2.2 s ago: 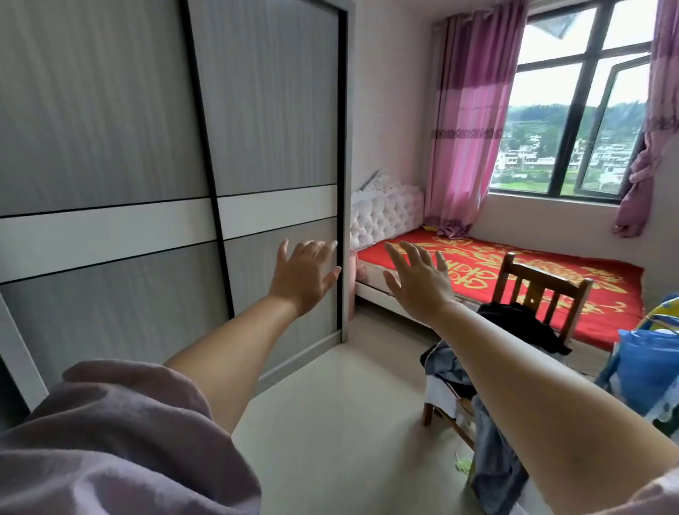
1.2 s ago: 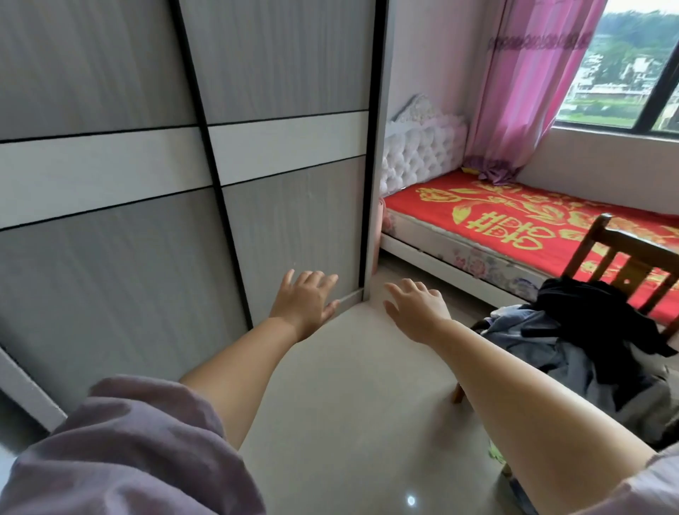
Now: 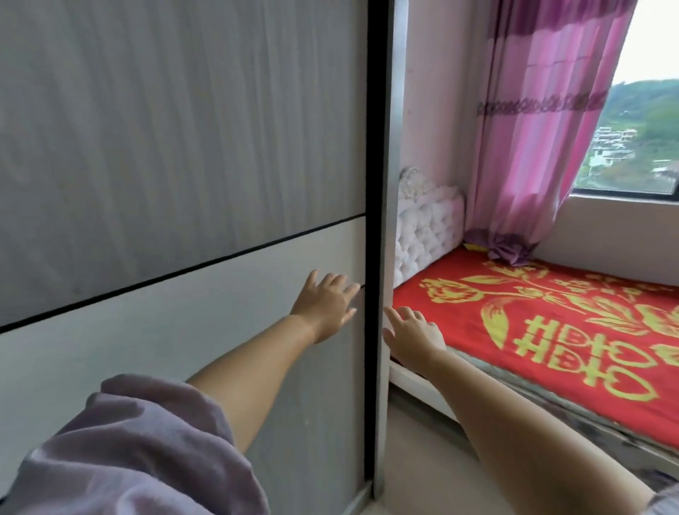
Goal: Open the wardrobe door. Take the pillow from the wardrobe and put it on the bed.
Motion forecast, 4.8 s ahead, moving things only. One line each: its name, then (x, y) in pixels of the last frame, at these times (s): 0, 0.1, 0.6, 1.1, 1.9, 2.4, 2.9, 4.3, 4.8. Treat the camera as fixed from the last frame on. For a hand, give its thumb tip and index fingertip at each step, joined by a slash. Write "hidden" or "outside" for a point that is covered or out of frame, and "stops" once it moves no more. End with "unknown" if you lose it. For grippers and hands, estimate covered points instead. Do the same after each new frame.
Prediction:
gray sliding wardrobe door with white stripe: (202, 228) (202, 228) (256, 213) (251, 218) (70, 262) outside outside outside hidden
left hand: (354, 305)/(356, 281) (357, 278)/(361, 259) (362, 225)/(371, 220) (360, 223)/(359, 222) (263, 270)/(258, 256) (161, 319)/(161, 308) (28, 365)/(26, 337) (253, 397)/(239, 392) (257, 406)/(251, 401)
right hand: (384, 326)/(385, 303) (380, 295)/(385, 276) (363, 255)/(372, 248) (359, 256)/(363, 259) (267, 300)/(274, 303) (181, 340)/(187, 344) (53, 393)/(65, 397) (290, 378)/(281, 358) (285, 388)/(279, 373)

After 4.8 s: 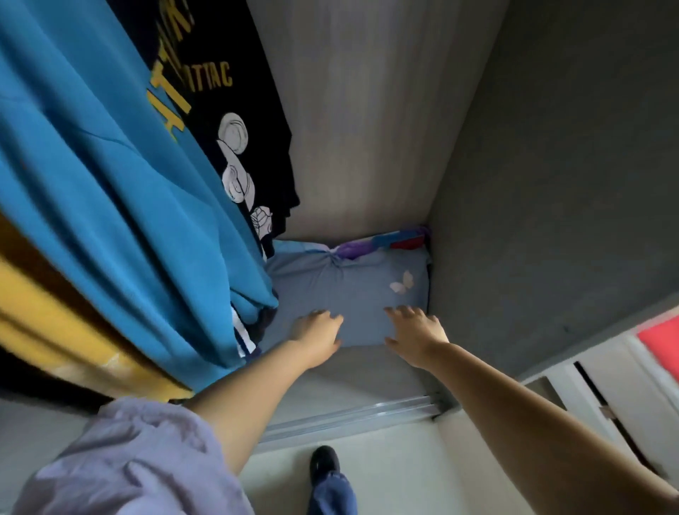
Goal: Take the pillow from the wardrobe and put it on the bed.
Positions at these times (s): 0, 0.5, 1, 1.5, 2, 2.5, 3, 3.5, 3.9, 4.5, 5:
blue pillow with butterfly: (348, 297) (348, 297) (339, 312) (343, 333) (388, 357) (599, 490) outside outside outside outside outside
left hand: (340, 337)/(337, 322) (323, 291)/(320, 271) (323, 303)/(313, 284) (311, 297)/(309, 300) (362, 305)/(356, 303) (591, 440)/(579, 427) outside outside outside outside outside
right hand: (384, 334)/(385, 305) (364, 284)/(368, 264) (363, 301)/(363, 276) (365, 311)/(365, 308) (417, 346)/(421, 338) outside outside outside outside outside outside

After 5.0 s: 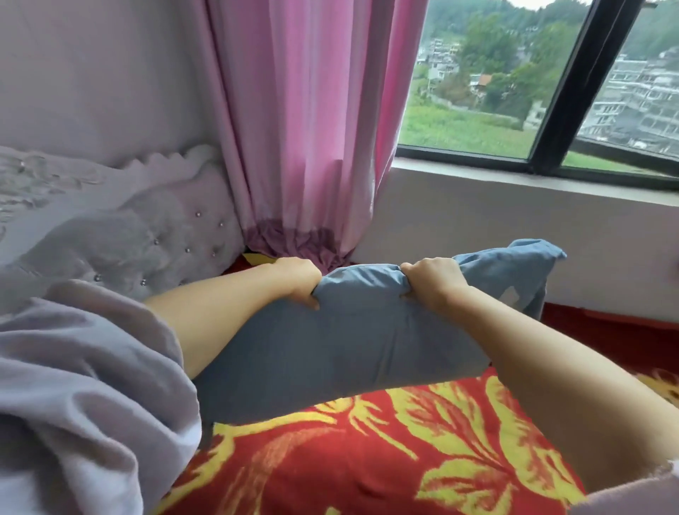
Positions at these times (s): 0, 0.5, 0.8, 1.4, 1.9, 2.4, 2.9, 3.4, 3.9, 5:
blue pillow with butterfly: (361, 334) (313, 279) (333, 256) (298, 244) (256, 228) (250, 255) (254, 283) (252, 276) (262, 268) (255, 275)
left hand: (319, 309)/(309, 293) (283, 266)/(277, 254) (303, 258)/(290, 252) (271, 249)/(255, 249) (240, 237)/(225, 238) (221, 253)/(208, 255) (226, 301)/(212, 299) (202, 318)/(185, 336) (215, 313)/(189, 324) (94, 220)/(84, 206)
right hand: (411, 284)/(410, 275) (355, 239)/(357, 229) (350, 224)/(349, 207) (308, 212)/(307, 204) (274, 204)/(272, 197) (247, 230)/(242, 226) (245, 267)/(234, 261) (252, 276)/(242, 270) (260, 271)/(250, 265) (157, 198)/(150, 188)

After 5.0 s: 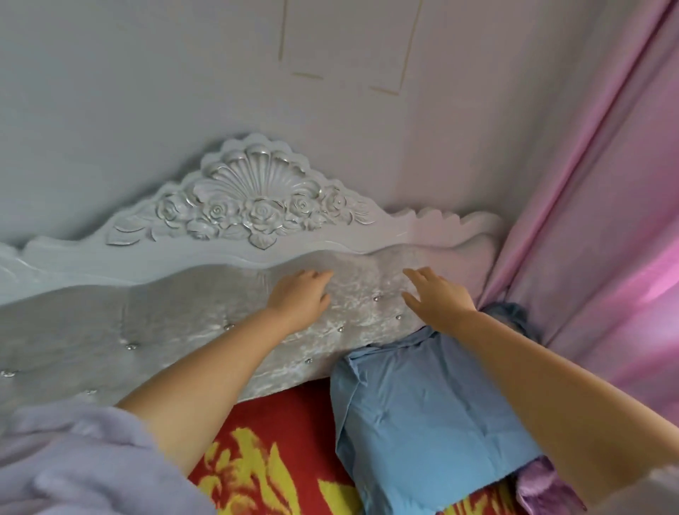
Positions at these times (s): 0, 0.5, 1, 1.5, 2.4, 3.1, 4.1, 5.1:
left hand: (328, 290)/(331, 265) (449, 292)/(454, 271) (546, 389)/(537, 358) (328, 392)/(333, 354) outside/(470, 499) (231, 483)/(247, 439) outside outside
right hand: (404, 291)/(405, 270) (520, 317)/(523, 293) (626, 416)/(616, 379) (416, 401)/(415, 365) outside outside/(330, 468) outside outside

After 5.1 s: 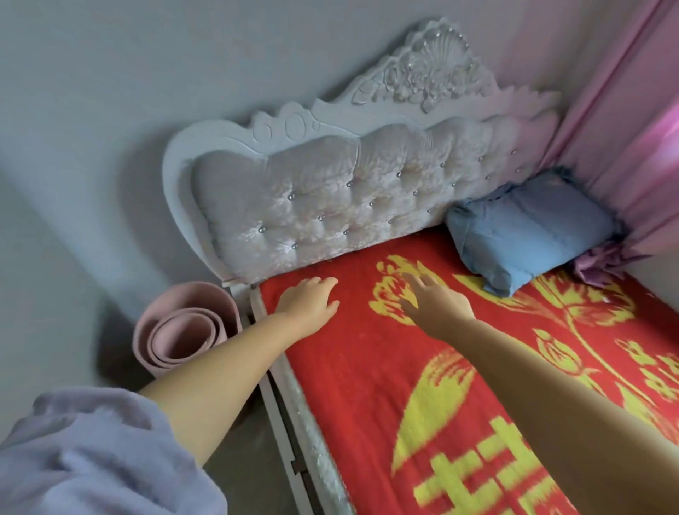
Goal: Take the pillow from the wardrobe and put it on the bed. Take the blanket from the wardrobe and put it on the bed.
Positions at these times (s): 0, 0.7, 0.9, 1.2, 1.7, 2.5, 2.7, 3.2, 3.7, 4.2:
left hand: (338, 298)/(335, 277) (214, 485)/(213, 438) outside outside outside outside outside outside outside outside
right hand: (398, 295)/(401, 268) (320, 455)/(320, 400) outside/(192, 459) outside outside outside outside (14, 364)/(15, 333) outside outside

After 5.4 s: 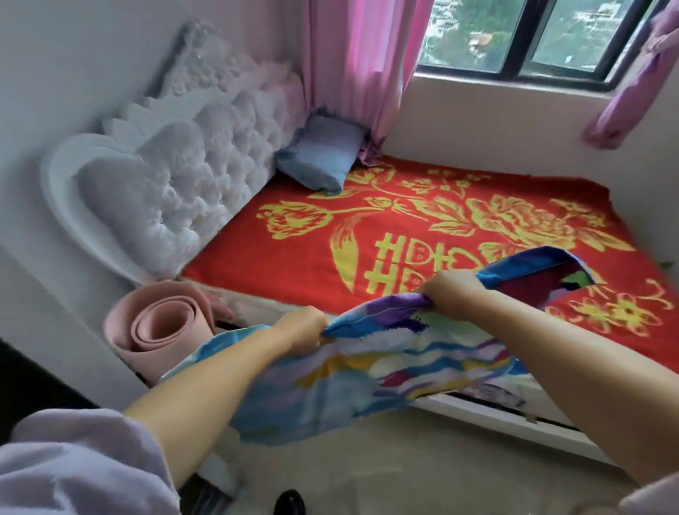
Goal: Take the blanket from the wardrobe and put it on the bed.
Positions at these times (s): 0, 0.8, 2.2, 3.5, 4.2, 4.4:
multicolored feather-print pillow: (377, 356) (339, 201) (297, 236) (279, 218) (280, 199) (280, 199)
left hand: (333, 337)/(326, 339) (310, 187)/(305, 192) (279, 218)/(279, 218) (235, 221)/(226, 225) (286, 151)/(287, 149) (293, 141)/(292, 140)
right hand: (424, 294)/(425, 300) (366, 159)/(368, 164) (330, 248)/(337, 253) (306, 233)/(313, 236) (305, 152)/(310, 150) (317, 143)/(322, 141)

